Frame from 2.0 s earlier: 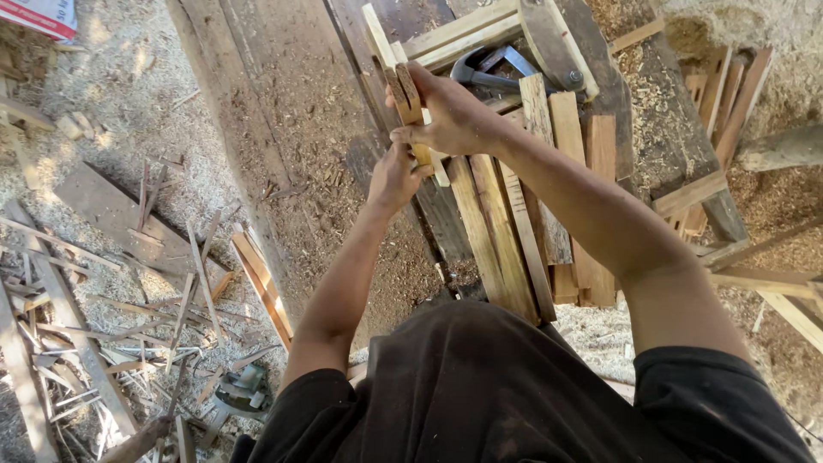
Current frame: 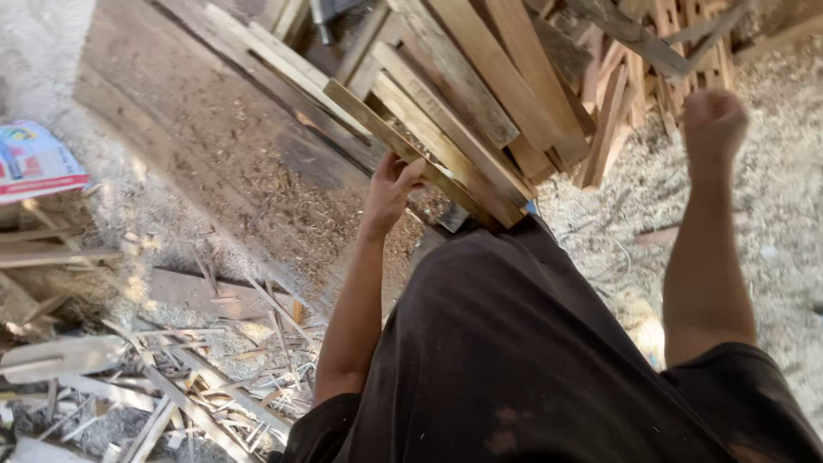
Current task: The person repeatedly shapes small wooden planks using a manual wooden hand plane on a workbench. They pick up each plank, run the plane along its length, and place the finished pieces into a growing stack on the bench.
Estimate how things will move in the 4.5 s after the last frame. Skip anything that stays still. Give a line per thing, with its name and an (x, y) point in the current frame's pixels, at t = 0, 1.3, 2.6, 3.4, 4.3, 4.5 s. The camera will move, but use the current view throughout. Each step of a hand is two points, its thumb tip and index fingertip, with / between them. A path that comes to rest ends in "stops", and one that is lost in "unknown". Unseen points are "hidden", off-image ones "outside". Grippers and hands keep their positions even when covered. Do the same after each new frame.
yellowish wooden plank: (411, 154) (272, 62) (220, 82) (224, 91) (223, 61) (211, 87)
left hand: (418, 164)/(415, 149) (334, 138)/(303, 148) (188, 63)/(205, 61) (289, 126)/(246, 106) (294, 87)/(264, 73) (277, 73)/(245, 59)
right hand: (694, 89)/(689, 90) (227, 82)/(232, 59) (213, 91)/(187, 85) (194, 127)/(153, 82) (201, 68)/(172, 25) (168, 50)/(173, 43)

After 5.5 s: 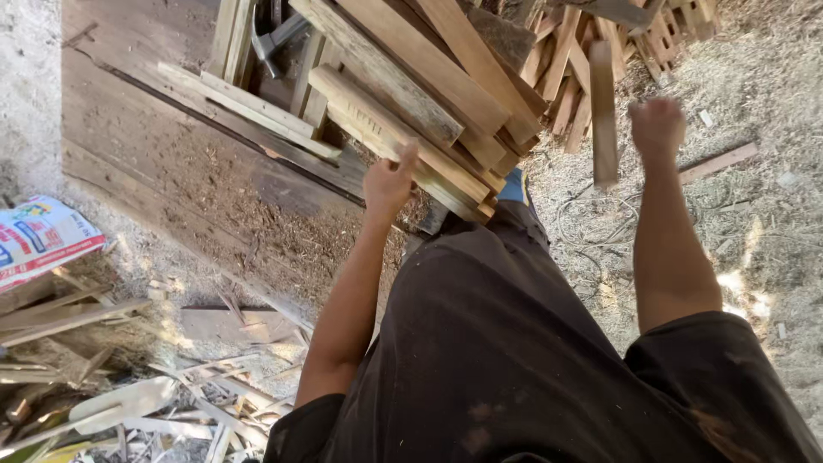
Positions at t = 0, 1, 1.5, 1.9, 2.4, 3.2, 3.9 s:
pale plank with dark marks: (399, 135) (209, 162) (183, 125) (143, 128) (153, 175) (186, 127) (246, 123)
left hand: (415, 150)/(411, 176) (300, 162)/(272, 151) (272, 130)/(215, 120) (233, 121)/(228, 117) (174, 175)/(170, 176) (276, 136)/(234, 128) (337, 156)/(313, 136)
right hand: (631, 99)/(635, 108) (191, 193)/(187, 159) (163, 151)/(145, 112) (116, 145)/(104, 115) (203, 179)/(167, 150) (183, 152)/(157, 121) (331, 156)/(316, 112)

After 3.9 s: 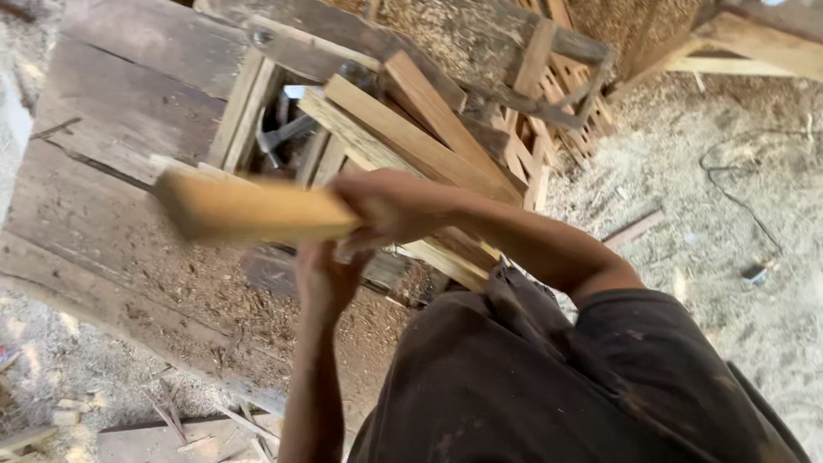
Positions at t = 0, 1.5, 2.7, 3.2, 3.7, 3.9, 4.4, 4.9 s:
golden wooden plank: (444, 260) (255, 265) (175, 239) (232, 244) (229, 216) (207, 212) (242, 153) (568, 298)
left hand: (362, 239)/(338, 222) (307, 284)/(301, 256) (144, 230)/(163, 221) (271, 249)/(237, 232) (285, 223)/(246, 222) (272, 218)/(233, 216) (333, 206)/(323, 198) (430, 177)/(372, 179)
right hand: (361, 239)/(347, 201) (221, 296)/(184, 246) (217, 271)/(171, 274) (183, 271)/(167, 241) (187, 247)/(160, 215) (172, 239)/(148, 208) (321, 206)/(300, 169) (550, 267)/(567, 283)

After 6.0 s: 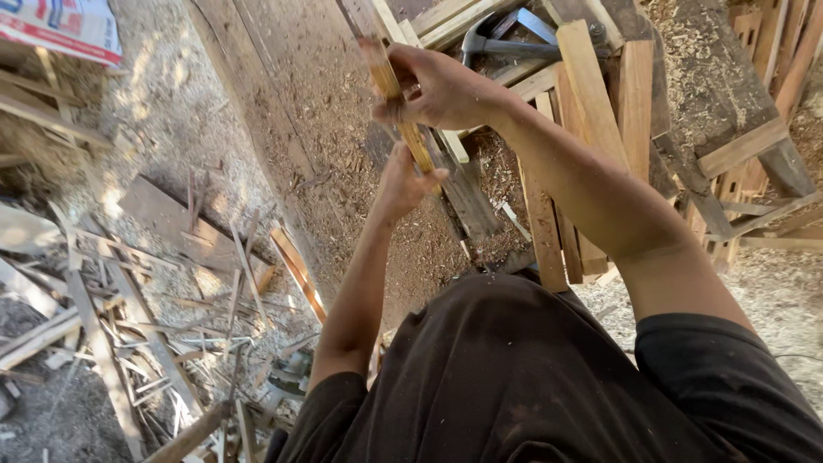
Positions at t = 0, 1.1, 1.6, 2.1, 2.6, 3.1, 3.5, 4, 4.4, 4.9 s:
weathered grayish plank: (401, 113) (370, 72) (411, 89) (406, 77) (365, 59) (771, 269) (615, 337) hidden hidden hidden
tan-brown wooden plank: (541, 219) (541, 219) (541, 219) (541, 219) (541, 219) (541, 219) (526, 202) (518, 150) (442, 116) (410, 102)
left hand: (445, 172)/(429, 148) (389, 50)/(385, 57) (426, 122)/(404, 83) (438, 128)/(415, 106) (417, 82)/(404, 61) (533, 190)/(513, 185) (531, 191)/(499, 181) (490, 160)/(526, 138) (430, 144)/(449, 115) (442, 145)/(419, 131)
right hand: (382, 112)/(390, 87) (375, 72)/(361, 39) (371, 75)/(378, 29) (379, 81)/(377, 41) (362, 59)/(351, 23) (765, 248)/(764, 255) (615, 302)/(637, 316) (560, 113)/(545, 89) (425, 60)/(412, 50) (391, 99)/(383, 62)

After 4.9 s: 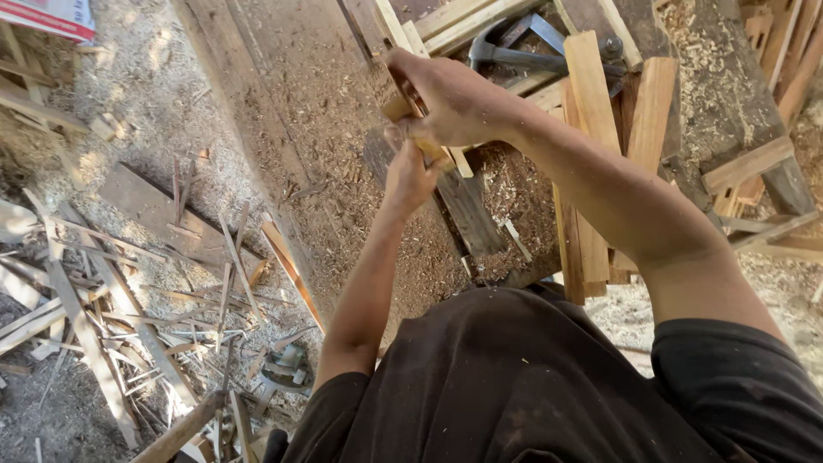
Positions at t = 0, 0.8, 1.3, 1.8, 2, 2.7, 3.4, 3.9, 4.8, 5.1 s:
tan-brown wooden plank: (414, 122) (389, 78) (413, 117) (411, 91) (407, 83) (761, 244) hidden hidden hidden hidden
light orange wooden plank: (566, 225) (566, 225) (566, 225) (566, 225) (566, 225) (566, 225) (540, 213) (449, 131) (395, 60) (385, 98)
left hand: (445, 160)/(421, 142) (384, 68)/(376, 62) (437, 156)/(405, 109) (437, 139)/(414, 114) (431, 128)/(409, 105) (570, 197)/(540, 212) (525, 216)/(532, 213) (459, 186)/(458, 158) (425, 99)/(403, 78) (363, 61)/(379, 54)
right hand: (397, 128)/(389, 88) (402, 126)/(371, 96) (390, 122)/(399, 87) (397, 115)/(409, 77) (385, 104)/(393, 65) (757, 237)/(762, 225) (699, 211)/(695, 203) (446, 122)/(439, 83) (390, 84)/(382, 45) (415, 156)/(375, 146)

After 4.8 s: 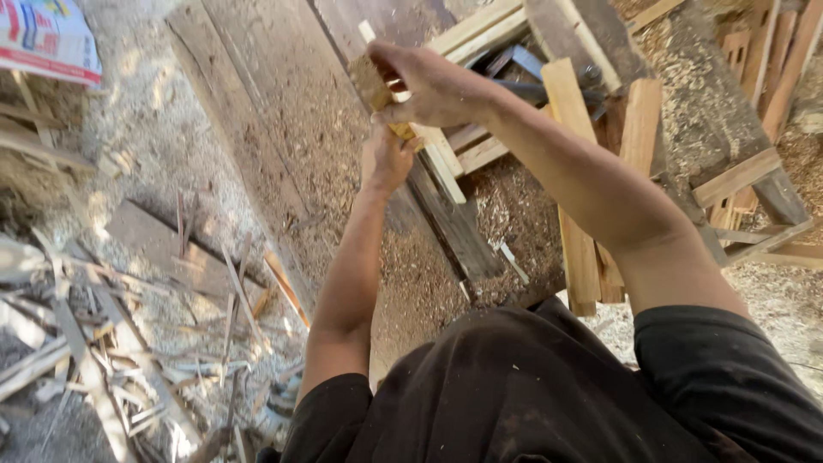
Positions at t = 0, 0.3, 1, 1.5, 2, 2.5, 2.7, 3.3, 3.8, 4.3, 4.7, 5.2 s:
light orange wooden plank: (383, 100) (373, 139) (406, 136) (385, 102) (661, 200) (628, 337) (668, 280) hidden hidden hidden hidden hidden
light tan wooden plank: (577, 244) (577, 244) (577, 244) (577, 244) (577, 244) (555, 225) (534, 219) (448, 193) (408, 191) (397, 154) (400, 128) (379, 107)
left hand: (415, 133)/(393, 114) (352, 105)/(367, 96) (437, 181)/(416, 160) (420, 151)/(399, 123) (558, 214)/(542, 182) (544, 218)/(532, 214) (521, 219)/(514, 214) (421, 229)/(463, 218) (395, 205)/(448, 198) (431, 193)/(418, 178) (433, 167)/(406, 137) (396, 105)/(377, 87)
right hand: (378, 126)/(369, 90) (403, 193)/(363, 188) (383, 159)/(381, 107) (358, 126)/(349, 72) (660, 219)/(672, 193) (642, 313)/(654, 331) (716, 245)/(718, 243) (410, 115)/(445, 82) (366, 94)/(389, 68) (371, 170)/(370, 122) (389, 149)/(375, 61) (376, 117)/(357, 85)

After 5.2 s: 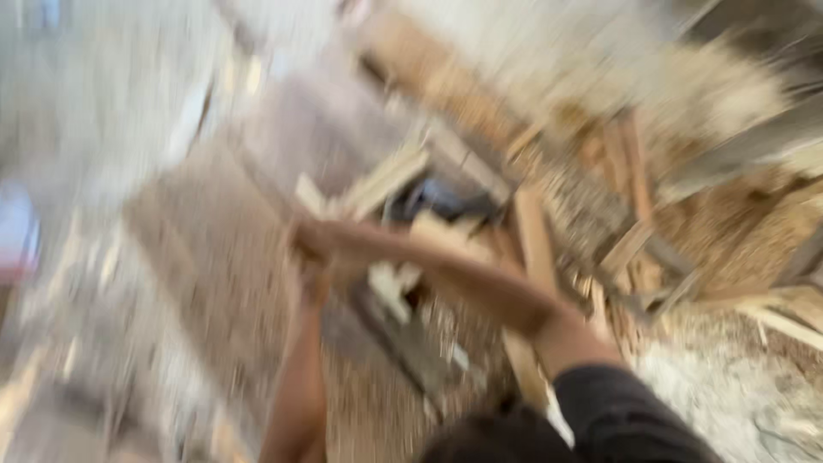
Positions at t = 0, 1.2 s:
light tan wooden plank: (312, 251) (338, 262)
left hand: (330, 244)/(313, 232) (374, 292)/(347, 271)
right hand: (309, 260)/(291, 238) (326, 285)/(315, 242)

